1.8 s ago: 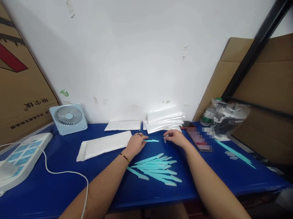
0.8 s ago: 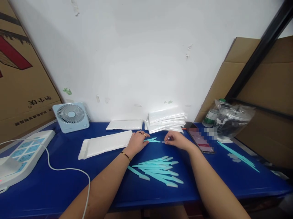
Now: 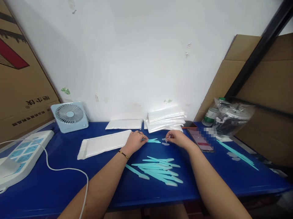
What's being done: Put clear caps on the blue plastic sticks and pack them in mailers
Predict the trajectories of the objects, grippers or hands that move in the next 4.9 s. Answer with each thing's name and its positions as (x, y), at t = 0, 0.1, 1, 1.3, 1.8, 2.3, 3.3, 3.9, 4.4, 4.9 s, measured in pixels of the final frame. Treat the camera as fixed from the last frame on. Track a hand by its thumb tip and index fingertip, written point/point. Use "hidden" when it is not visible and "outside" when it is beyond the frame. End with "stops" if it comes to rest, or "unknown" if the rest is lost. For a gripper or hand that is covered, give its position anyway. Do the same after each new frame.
blue plastic stick: (158, 160) (158, 160) (158, 160) (159, 159) (155, 151) (152, 144) hidden hidden hidden hidden
blue plastic stick: hidden hidden hidden hidden hidden hidden (152, 160) (152, 144) hidden hidden
blue plastic stick: hidden hidden hidden hidden hidden hidden (156, 168) (156, 168) (161, 167) (153, 144)
left hand: (148, 140)/(148, 140) (150, 142)/(150, 138) (145, 139)/(143, 140) (156, 157)/(154, 153) (152, 153)/(150, 153) (150, 147)/(148, 144) (156, 151)/(151, 146) (149, 143)/(147, 144) (161, 168)/(158, 165) (149, 143)/(148, 145)
right hand: (167, 140)/(167, 140) (168, 140)/(167, 139) (167, 138)/(168, 139) (168, 140)/(168, 140) (167, 152)/(165, 147) (169, 141)/(169, 140) (168, 136)/(168, 136) (167, 142)/(166, 143) (170, 137)/(169, 138) (164, 143)/(165, 145)

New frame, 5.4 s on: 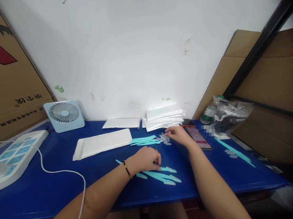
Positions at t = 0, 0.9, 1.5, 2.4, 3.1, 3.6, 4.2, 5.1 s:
blue plastic stick: (139, 175) (139, 175) (139, 175) (139, 175) (139, 175) (145, 163) (149, 145) hidden
blue plastic stick: (159, 178) (159, 178) (159, 178) (160, 168) hidden hidden hidden hidden
blue plastic stick: (165, 176) (165, 176) (158, 155) hidden hidden hidden hidden hidden
left hand: (160, 170)/(158, 166) (162, 173)/(160, 164) (154, 156)/(154, 157) (158, 167)/(156, 166) (140, 160)/(142, 151) (140, 165)/(141, 160) (146, 147)/(145, 147) (146, 140)/(145, 142)
right hand: (166, 134)/(166, 133) (167, 135)/(166, 135) (166, 153)/(166, 150) (167, 136)/(167, 138) (168, 136)/(168, 136) (157, 158)/(156, 154) (165, 138)/(165, 137) (165, 139)/(163, 138)

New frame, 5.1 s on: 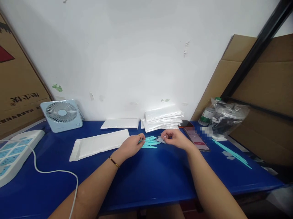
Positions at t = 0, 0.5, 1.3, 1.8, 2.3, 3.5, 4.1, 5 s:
blue plastic stick: hidden (151, 148) (150, 150) (150, 150) (150, 150) (150, 162) (152, 164) (152, 164)
left hand: (145, 141)/(144, 143) (148, 149)/(148, 151) (142, 138)/(141, 141) (141, 136)/(142, 138) (142, 135)/(141, 139) (144, 147)/(145, 147) (146, 147)/(143, 149) (147, 146)/(143, 148)
right hand: (164, 140)/(162, 140) (160, 147)/(158, 148) (163, 142)/(161, 140) (163, 134)/(159, 133) (161, 134)/(160, 135) (164, 158)/(162, 155) (160, 139)/(160, 139) (159, 150)/(158, 151)

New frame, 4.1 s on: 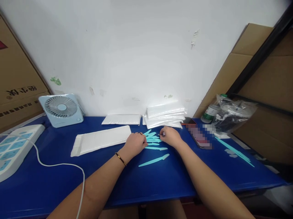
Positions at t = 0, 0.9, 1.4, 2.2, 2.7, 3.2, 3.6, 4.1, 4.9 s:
left hand: (147, 144)/(144, 145) (148, 142)/(144, 144) (148, 142)/(147, 141) (149, 143)/(147, 144) (142, 139)/(141, 139) (142, 138)/(142, 139) (144, 136)/(144, 137) (144, 136)/(145, 137) (150, 145)/(151, 143)
right hand: (161, 135)/(161, 135) (161, 146)/(160, 147) (170, 143)/(170, 142) (162, 146)/(162, 144) (166, 136)/(166, 136) (164, 139)/(163, 139) (165, 140)/(164, 140) (160, 137)/(159, 138) (168, 136)/(169, 136)

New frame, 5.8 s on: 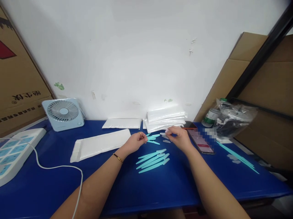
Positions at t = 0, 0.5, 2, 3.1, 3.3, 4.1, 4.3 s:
left hand: (148, 139)/(146, 141) (148, 138)/(147, 141) (149, 143)/(148, 143) (151, 145)/(149, 145) (148, 142)/(145, 137) (145, 142)/(143, 143) (145, 142)/(144, 143)
right hand: (167, 133)/(168, 137) (166, 134)/(166, 137) (166, 143)/(165, 144) (160, 145)/(157, 146) (165, 142)/(163, 144) (163, 141)/(162, 143) (162, 141)/(161, 143)

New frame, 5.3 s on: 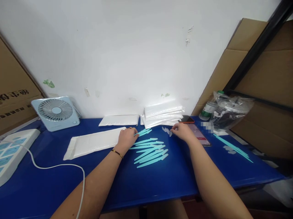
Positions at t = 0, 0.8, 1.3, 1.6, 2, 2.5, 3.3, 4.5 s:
blue plastic stick: (144, 133) (145, 131) (147, 132) (150, 140) hidden hidden hidden hidden
clear plastic cap: hidden hidden hidden hidden hidden (163, 135) (158, 134) (155, 131)
left hand: (138, 134)/(136, 134) (141, 131)/(141, 133) (144, 132)/(144, 134) (149, 140)/(149, 139) (147, 139)/(148, 136) (141, 135)/(140, 137) stops
right hand: (172, 130)/(174, 131) (161, 130)/(159, 129) (157, 131)/(154, 131) (161, 131)/(159, 132) (166, 131)/(167, 130) (168, 135)/(166, 135) (161, 135)/(159, 135) (158, 131)/(155, 132)

